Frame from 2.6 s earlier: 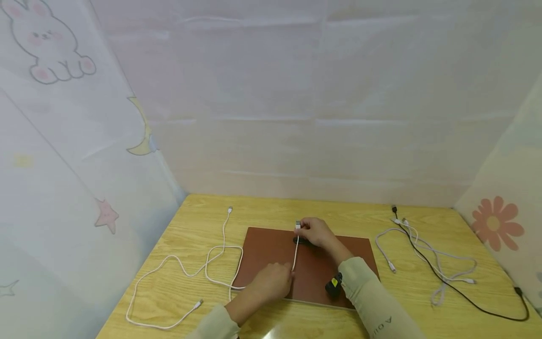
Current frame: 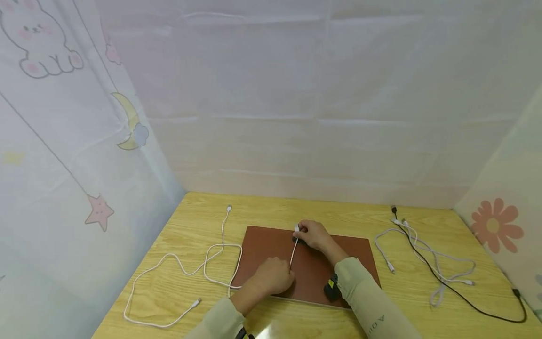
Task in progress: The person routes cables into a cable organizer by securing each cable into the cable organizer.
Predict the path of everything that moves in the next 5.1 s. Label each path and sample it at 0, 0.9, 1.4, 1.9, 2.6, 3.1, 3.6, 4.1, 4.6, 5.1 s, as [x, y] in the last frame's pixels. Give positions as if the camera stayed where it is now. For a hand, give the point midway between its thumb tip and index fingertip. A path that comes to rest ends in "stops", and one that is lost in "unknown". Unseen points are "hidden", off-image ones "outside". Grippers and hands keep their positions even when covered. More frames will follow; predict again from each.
white USB cable: hidden [233, 285] [233, 285] [234, 286] [232, 289] [231, 288] [258, 288] [241, 290] stops

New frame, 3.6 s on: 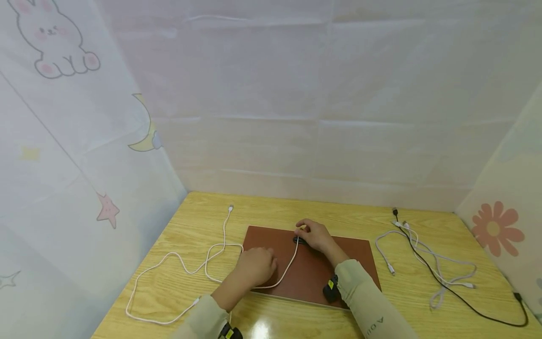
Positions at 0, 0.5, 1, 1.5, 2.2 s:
white USB cable: [258, 287] [241, 289] [241, 289] [241, 287] [241, 283]
left hand: [277, 263] [248, 240] [230, 237] [229, 231] [227, 217]

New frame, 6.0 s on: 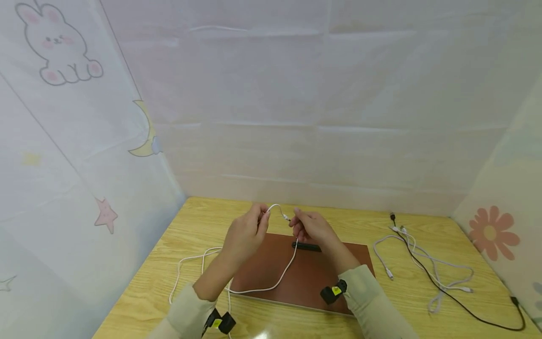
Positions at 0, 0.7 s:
left hand: [273, 215] [293, 232]

